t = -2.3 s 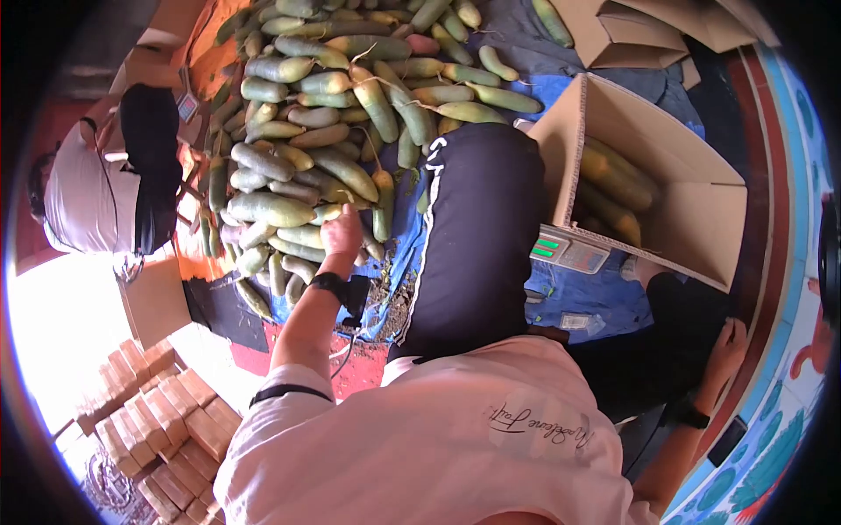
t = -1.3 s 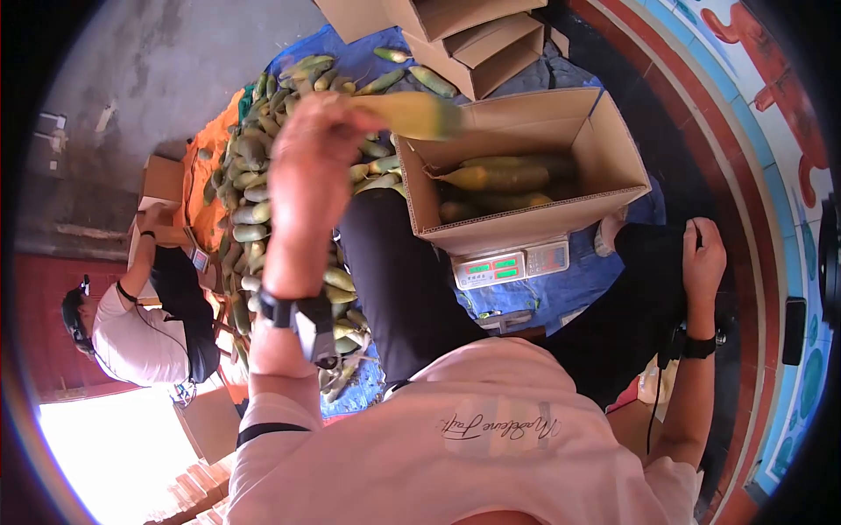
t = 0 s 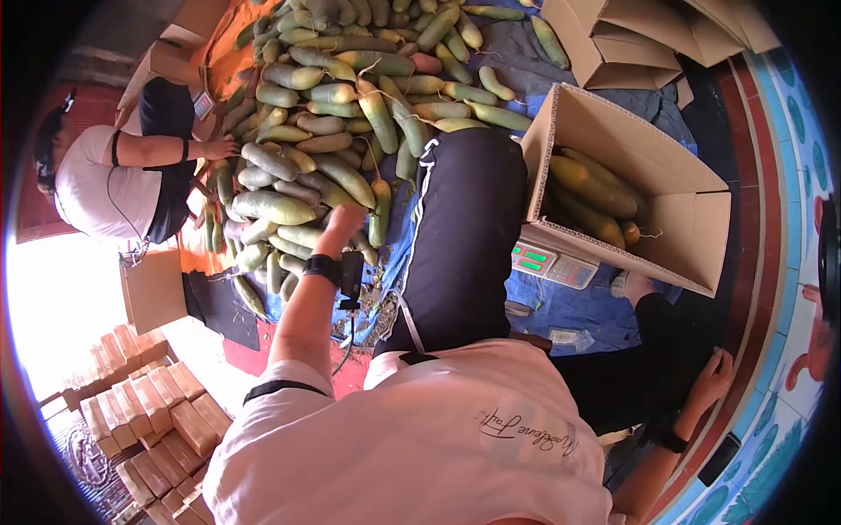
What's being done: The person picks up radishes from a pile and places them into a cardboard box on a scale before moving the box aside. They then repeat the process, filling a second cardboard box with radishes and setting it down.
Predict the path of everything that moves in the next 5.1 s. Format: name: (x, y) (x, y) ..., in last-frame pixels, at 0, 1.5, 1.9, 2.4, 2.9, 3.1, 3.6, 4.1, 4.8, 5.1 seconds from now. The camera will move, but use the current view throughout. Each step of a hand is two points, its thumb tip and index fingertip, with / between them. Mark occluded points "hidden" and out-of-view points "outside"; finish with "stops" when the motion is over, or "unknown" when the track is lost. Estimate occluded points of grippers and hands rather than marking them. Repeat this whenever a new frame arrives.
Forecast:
green radish with pale tip and long root: (378, 213) (390, 215) (379, 204) (389, 154) (516, 75) (643, 141) (639, 245) (639, 245) hidden hidden
left hand: (360, 223)/(359, 221) (384, 222)/(392, 234) (368, 234)/(372, 233) (352, 196)/(363, 181) (409, 95)/(450, 104) (550, 105)/(564, 118) (613, 183)/(604, 164) (511, 85)/(507, 85) (410, 68)/(434, 70) (264, 109)/(296, 97)
right hand: (719, 352)/(720, 349) (719, 335)/(718, 333) (719, 343)/(719, 340) (720, 354)/(721, 350) (722, 354)/(724, 351) (724, 358)/(724, 357) (723, 360)/(724, 359) (722, 351)/(723, 349) (726, 318)/(727, 317) (724, 311)/(727, 305)

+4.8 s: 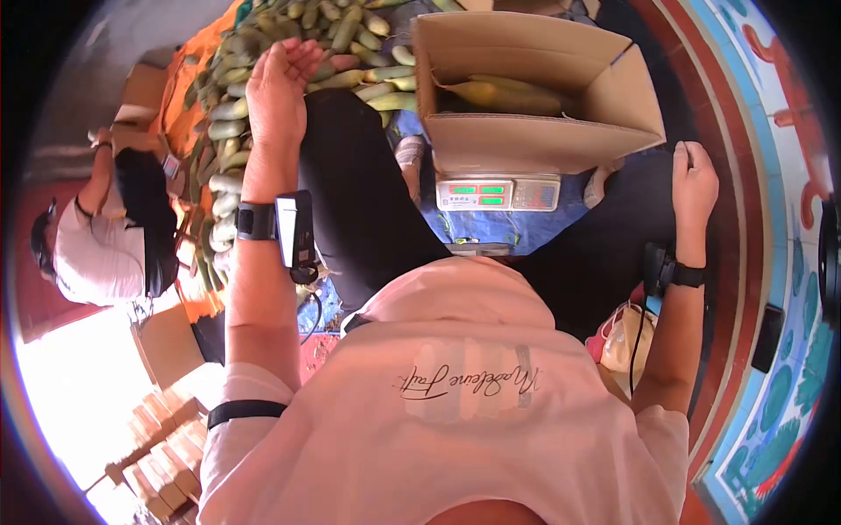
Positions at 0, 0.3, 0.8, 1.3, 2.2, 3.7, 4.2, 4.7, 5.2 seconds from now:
tapered yellowish-green radish: (283, 239) (283, 239) (283, 239) (291, 246) (274, 223) (524, 111) stops
large thick green radish: (236, 219) (236, 219) (236, 219) (236, 219) (236, 219) (236, 219) (245, 226) (242, 240) (267, 232)
left hand: (278, 47)/(299, 43) (194, 103)/(214, 92) (299, 249)/(308, 250) (325, 243)/(330, 246) (284, 233)/(288, 237) (276, 202)/(273, 206) (278, 224)/(270, 218) (249, 250)/(261, 250) (274, 235)/(282, 237)
right hand: (684, 146)/(686, 149) (678, 141)/(681, 138) (699, 175)/(698, 172) (694, 167)/(694, 169) (686, 158)/(688, 157) (693, 170)/(694, 167) (688, 164)/(690, 164) (687, 164)/(689, 161) (692, 169)/(694, 170)

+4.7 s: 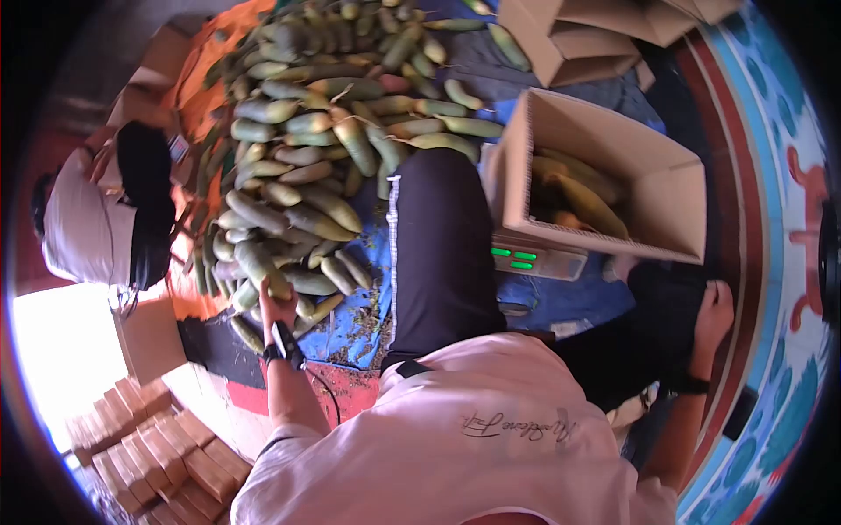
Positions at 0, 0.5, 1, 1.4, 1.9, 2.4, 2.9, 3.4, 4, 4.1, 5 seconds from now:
large thick green radish: (261, 269) (288, 262) (281, 266) (281, 270) (563, 158) (595, 171) (583, 156) stops
left hand: (266, 278)/(278, 278) (297, 267)/(303, 268) (284, 268)/(292, 274) (271, 306)/(281, 299) (556, 226)/(535, 158) (575, 162)/(590, 133) (592, 157)/(598, 133) (496, 136)/(486, 126) (493, 131)/(488, 124) (496, 132)/(490, 126) (544, 185)/(529, 167)
right hand: (714, 286)/(715, 282) (717, 294)/(718, 292) (717, 294)/(719, 292) (719, 288)/(719, 286) (722, 297)/(722, 297) (724, 305)/(725, 304) (723, 304)/(724, 302) (722, 297)/(723, 295) stops

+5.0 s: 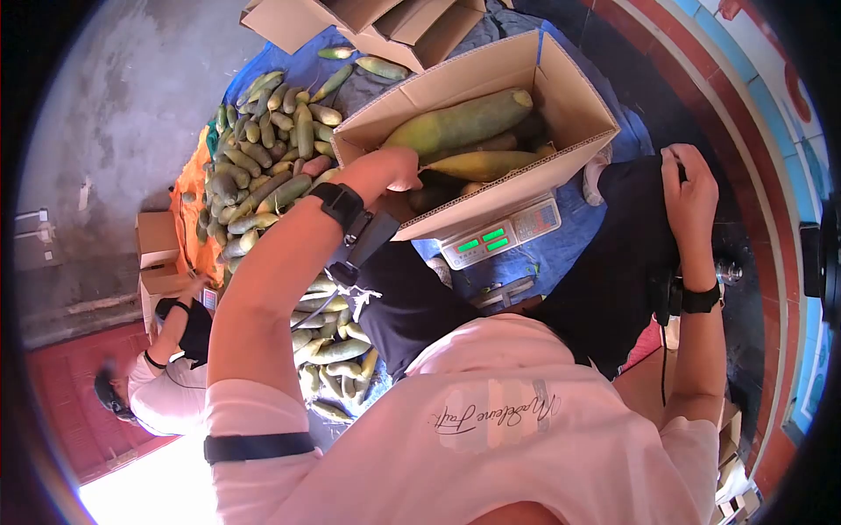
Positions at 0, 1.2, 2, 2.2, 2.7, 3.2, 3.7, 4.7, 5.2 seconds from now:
tapered yellowish-green radish: (481, 165) (275, 295) (288, 302) (278, 305) (315, 295) (315, 295) hidden hidden hidden
large thick green radish: (459, 123) (459, 123) (459, 123) (459, 123) (459, 123) (459, 123) (466, 122) (498, 151) (483, 170)
left hand: (420, 184)/(403, 178) (229, 296)/(233, 300) (251, 313)/(255, 312) (236, 316)/(242, 314) (229, 287)/(233, 278) (296, 191)/(304, 179) (436, 145)/(431, 130) (458, 200)/(469, 178) (395, 163)/(395, 138)

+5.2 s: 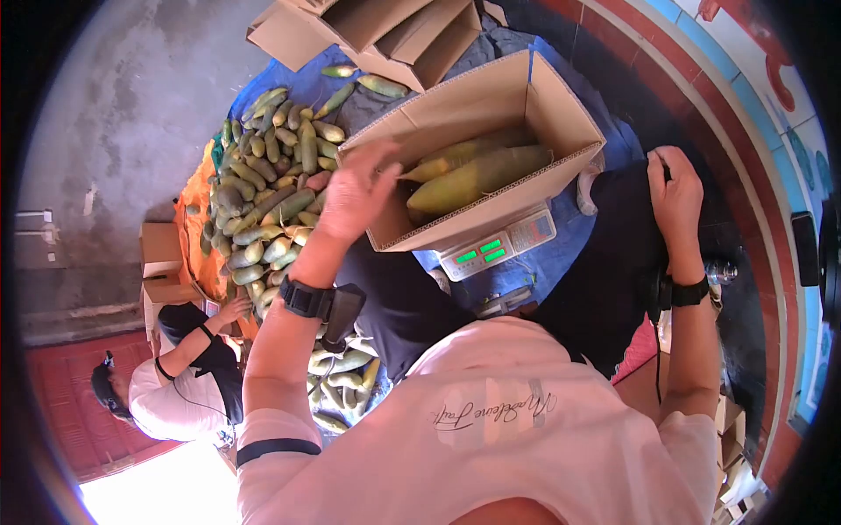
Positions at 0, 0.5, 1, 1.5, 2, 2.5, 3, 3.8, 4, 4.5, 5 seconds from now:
large thick green radish: (478, 182) (478, 182) (478, 182) (478, 182) (468, 160) (378, 111) (284, 285) (364, 410) (375, 401) (383, 395) (389, 440)
open cardboard box: (470, 155) (470, 155) (470, 155) (475, 149) (471, 134) (399, 96) (282, 272) (358, 412) (373, 407) (373, 399) (378, 446)
left hand: (394, 170)/(394, 147) (355, 177)/(331, 157) (350, 181)/(354, 172) (375, 196)/(369, 223) (354, 168)/(358, 178) (275, 131)/(270, 132) (221, 356)/(218, 359) (357, 481)/(363, 480) (384, 475)/(390, 471) (388, 470)/(396, 468) (369, 501)/(373, 502)
right hand: (656, 156)/(658, 155) (656, 157)/(658, 153) (641, 151)/(644, 146) (559, 102)/(566, 98) (567, 93)/(570, 94) (509, 30)/(511, 33) (279, 164)/(290, 157) (323, 363)/(326, 355) (330, 358)/(332, 350) (326, 356)/(330, 353) (350, 409)/(355, 401)

